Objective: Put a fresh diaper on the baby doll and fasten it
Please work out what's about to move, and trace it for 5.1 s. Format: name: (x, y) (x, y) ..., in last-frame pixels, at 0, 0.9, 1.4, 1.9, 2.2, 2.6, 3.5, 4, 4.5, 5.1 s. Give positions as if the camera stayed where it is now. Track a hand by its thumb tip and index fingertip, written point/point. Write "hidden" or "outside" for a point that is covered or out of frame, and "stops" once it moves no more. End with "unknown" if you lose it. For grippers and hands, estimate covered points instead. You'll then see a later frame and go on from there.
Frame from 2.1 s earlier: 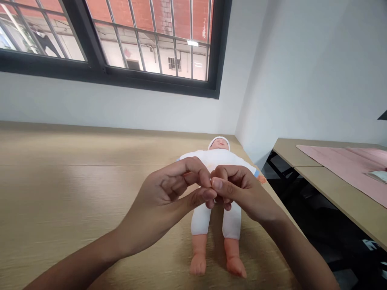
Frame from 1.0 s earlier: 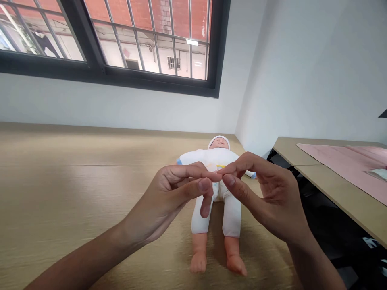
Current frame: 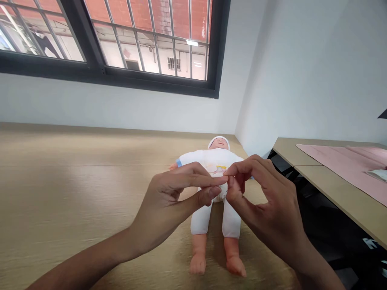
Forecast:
left hand: (219, 189)/(229, 183) (214, 189)/(223, 193) (219, 188)/(229, 179) (213, 180)/(222, 171) (213, 178)/(222, 167) (212, 190)/(232, 164) (216, 208)/(240, 200) (221, 225)/(239, 207) (221, 235)/(238, 209) (217, 244)/(232, 216)
right hand: (231, 183)/(226, 184) (227, 186)/(223, 189) (237, 182)/(229, 189) (236, 172)/(229, 177) (230, 167)/(229, 173) (236, 162)/(232, 166) (244, 184)/(241, 181) (245, 188)/(237, 179) (246, 193)/(241, 185) (250, 195)/(245, 189)

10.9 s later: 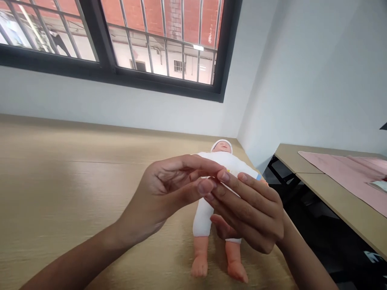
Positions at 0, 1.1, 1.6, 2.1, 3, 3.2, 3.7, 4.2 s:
left hand: (215, 182)/(224, 177) (217, 190)/(209, 192) (217, 191)/(206, 193) (219, 194)/(206, 192) (209, 192)/(210, 178) (212, 192)/(212, 180) (213, 193)/(204, 189) (216, 195)/(205, 194)
right hand: (214, 218)/(202, 205) (232, 256)/(212, 239) (208, 262)/(206, 245) unknown

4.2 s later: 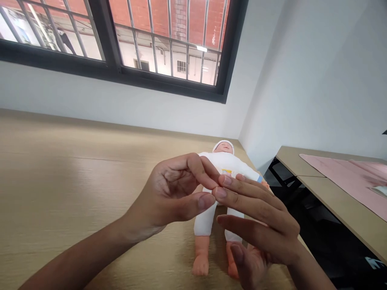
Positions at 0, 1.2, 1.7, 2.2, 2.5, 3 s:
left hand: (219, 198)/(208, 197) (219, 202)/(201, 204) (217, 202)/(208, 199) (216, 199)/(205, 200) (217, 202)/(204, 200) (209, 189)/(209, 179)
right hand: (239, 230)/(221, 231) (238, 248)/(231, 247) unknown

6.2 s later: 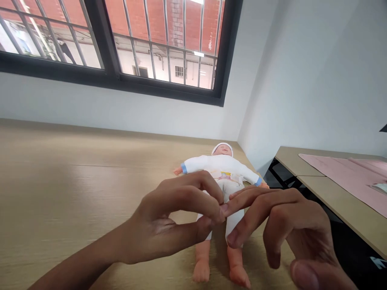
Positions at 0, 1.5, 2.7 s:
left hand: (218, 224)/(227, 235) (228, 255)/(213, 265) (209, 213)/(218, 222)

